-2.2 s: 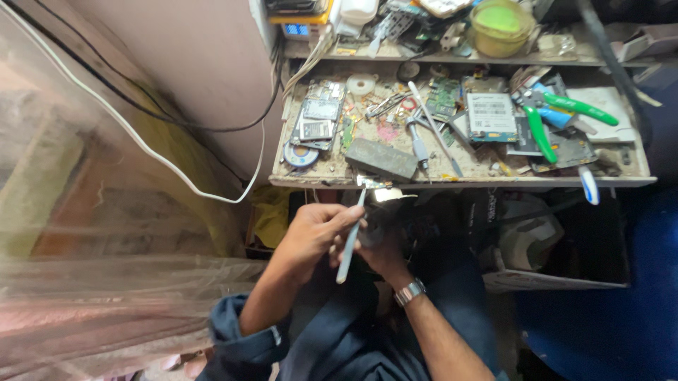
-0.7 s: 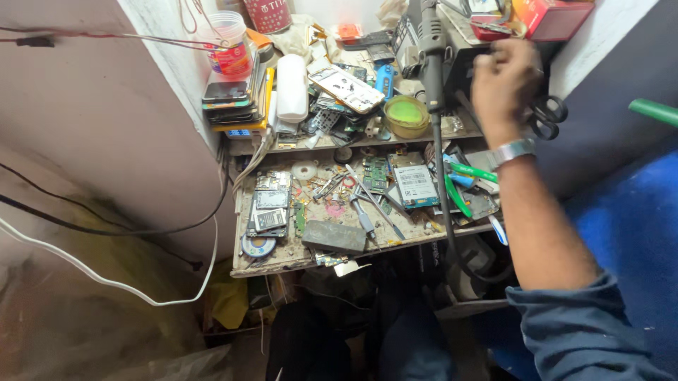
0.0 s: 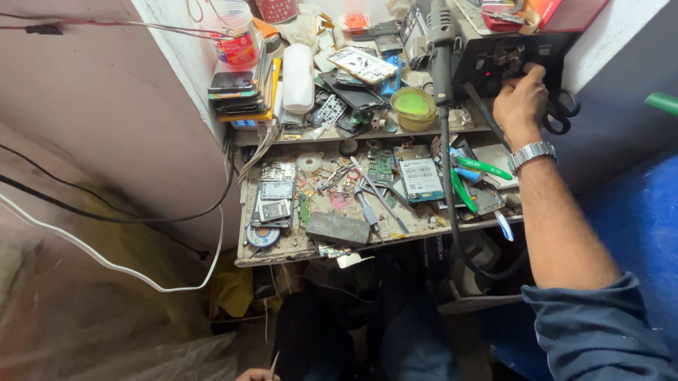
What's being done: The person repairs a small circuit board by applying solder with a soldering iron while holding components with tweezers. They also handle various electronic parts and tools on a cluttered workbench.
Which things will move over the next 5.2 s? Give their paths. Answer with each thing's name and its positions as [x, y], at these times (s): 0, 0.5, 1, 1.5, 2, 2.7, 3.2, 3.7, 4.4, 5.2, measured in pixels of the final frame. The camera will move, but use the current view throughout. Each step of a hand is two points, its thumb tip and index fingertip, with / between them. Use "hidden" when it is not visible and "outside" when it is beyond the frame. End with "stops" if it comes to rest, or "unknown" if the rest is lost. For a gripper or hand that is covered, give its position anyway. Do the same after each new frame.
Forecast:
metal tweezers: [274, 365] [279, 339] [432, 198] [522, 121] [499, 77] [436, 79] [429, 86] [427, 91] [492, 56] [456, 218]
yellow flux paste jar: [414, 116] [414, 116] [414, 116] [414, 116] [427, 106] [418, 104] [416, 106] [414, 106] [422, 106] [419, 117]
left hand: [278, 368]/[283, 364] [270, 356]/[275, 341] [413, 220]/[403, 178] [443, 126]/[442, 107] [405, 106]/[402, 109] [409, 154]/[411, 142] [412, 147]/[410, 131] [409, 143]/[408, 134] [402, 121]/[397, 123] [403, 108]/[411, 98]
right hand: [512, 87]/[527, 69] [505, 86]/[529, 62] [426, 227]/[415, 211] [536, 123]/[531, 124] [499, 73]/[506, 67] [422, 84]/[430, 77] [419, 91]/[426, 84] [428, 80]/[431, 76] [504, 46]/[506, 46] [476, 214]/[474, 210]

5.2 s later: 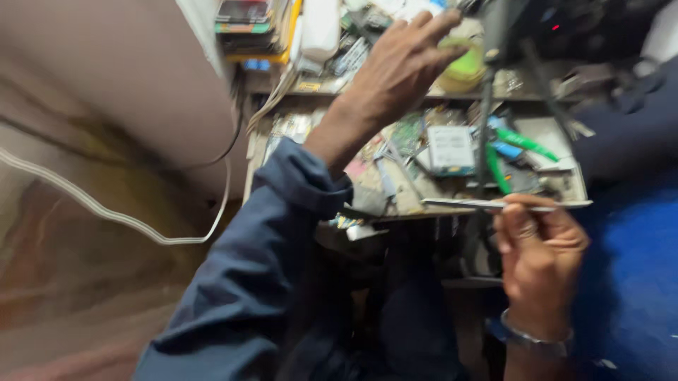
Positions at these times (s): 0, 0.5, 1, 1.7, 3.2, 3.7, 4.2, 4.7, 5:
metal tweezers: [487, 205] [376, 235] [367, 239] [357, 234] [393, 208] [381, 225] [355, 229] stops
round green jar lid: [464, 59] [450, 56] stops
left hand: [445, 62]/[457, 50] [277, 234]/[279, 216] [273, 311]/[276, 297] [318, 330]/[320, 320] [317, 322]/[319, 315] [318, 323]/[321, 314] [317, 322]/[320, 314] [311, 283]/[309, 271] [329, 243]/[331, 222]
right hand: [513, 205]/[512, 199] [387, 241]/[387, 234] [371, 248]/[373, 240] [372, 249]/[367, 243] [408, 198]/[407, 202] [380, 227]/[379, 219] [388, 247]/[371, 243] [393, 246]/[376, 241] [385, 248]/[374, 242]

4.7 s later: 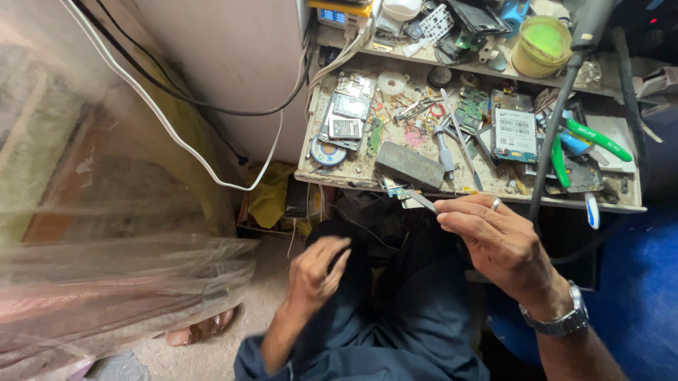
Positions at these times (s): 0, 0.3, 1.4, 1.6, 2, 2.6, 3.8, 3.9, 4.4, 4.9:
metal tweezers: [427, 203] [424, 207] [476, 201] [501, 186] [466, 156] [442, 213] [443, 205] [443, 204] [440, 205] [429, 202]
left hand: [347, 256]/[347, 243] [382, 217]/[389, 196] [377, 207]/[387, 190] [379, 207]/[380, 195] [374, 214]/[376, 200] [385, 202]/[386, 190] stops
right hand: [456, 228]/[446, 219] [447, 229]/[443, 220] [492, 211]/[498, 201] [521, 193]/[524, 190] [474, 166]/[487, 170] [456, 219]/[459, 213] [462, 219]/[464, 209] [460, 218]/[462, 207] [459, 211]/[458, 198] [464, 216]/[445, 201]

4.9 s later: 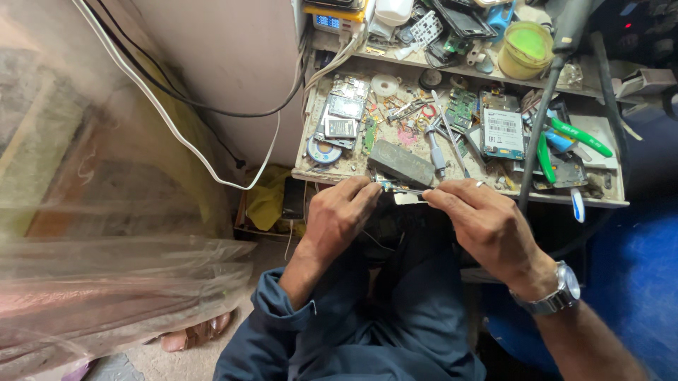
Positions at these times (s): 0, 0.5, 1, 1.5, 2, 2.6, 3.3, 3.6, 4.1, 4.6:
metal tweezers: [415, 192] [450, 168] [459, 151] [455, 155] stops
small circuit board with white flex strip: [394, 188] [394, 188] [395, 187] [393, 185] [398, 177] [404, 169] [399, 174] [394, 183] stops
left hand: [373, 200]/[378, 184] [374, 197]/[377, 184] [372, 198]/[378, 183] [374, 195]/[378, 181] [380, 183]/[382, 168] [390, 166]/[386, 159] [381, 180]/[381, 171] [374, 191]/[377, 181] [366, 203]/[378, 185] [364, 202]/[378, 186]
right hand: [451, 207]/[432, 193] [476, 173]/[478, 165] [456, 164]/[475, 170] [410, 205]/[411, 195] [415, 186]/[418, 182] [419, 180]/[423, 173] [415, 184]/[420, 179] [411, 190]/[415, 186] [411, 195]/[411, 191] [413, 195]/[412, 194]

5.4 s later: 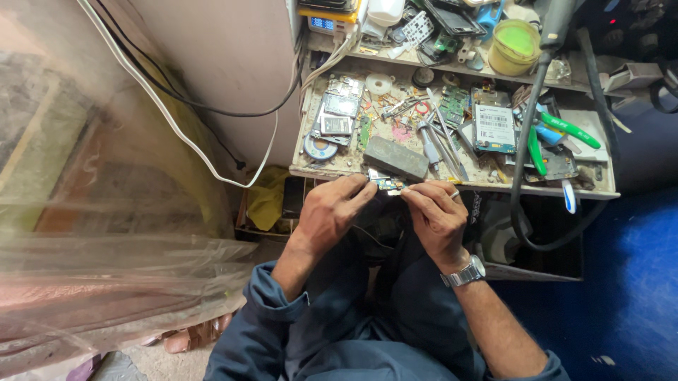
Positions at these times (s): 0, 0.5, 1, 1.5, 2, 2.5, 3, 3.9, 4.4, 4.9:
metal tweezers: [445, 152] [445, 152] [445, 152] [445, 152] [449, 149] [475, 155] [388, 278] [334, 284] stops
left hand: [360, 201]/[374, 184] [361, 202]/[374, 184] [352, 219]/[350, 210] [357, 283]/[354, 276] [347, 287]/[343, 281] [345, 271]/[343, 261] [377, 301]/[374, 272] [332, 296]/[330, 302] [327, 289]/[324, 293] [326, 287]/[322, 294]
right hand: [406, 192]/[407, 191] [405, 192]/[408, 190] [445, 183]/[457, 175] [439, 154]/[444, 144] [449, 169]/[463, 167] [470, 173]/[479, 174] [394, 286]/[400, 282] [639, 150]/[640, 158] outside [617, 56]/[640, 56]

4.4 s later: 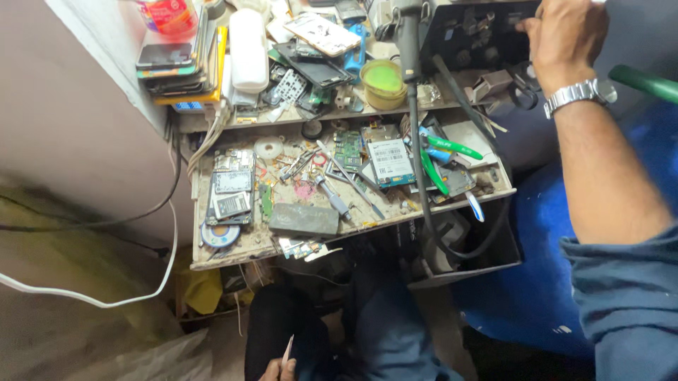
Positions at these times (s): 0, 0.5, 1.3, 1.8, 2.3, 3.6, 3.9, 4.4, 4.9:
metal tweezers: [287, 353] [288, 350] [286, 354] [283, 352] [278, 358] [287, 340] [293, 320] [303, 318] [308, 316]
hot air gun with black hose: [410, 32] [410, 32] [410, 32] [407, 50] hidden [308, 272] stops
left hand: [291, 353]/[289, 358] [289, 351]/[288, 359] [289, 359]/[288, 366] [288, 359]/[287, 364] [284, 361]/[283, 371] [288, 319]/[298, 316] [295, 297]/[299, 294] [300, 294]/[310, 292] [302, 289]/[311, 293]
right hand: [531, 27]/[545, 26] [472, 68]/[489, 63] [463, 74]/[480, 68] [401, 56]/[422, 42] unknown

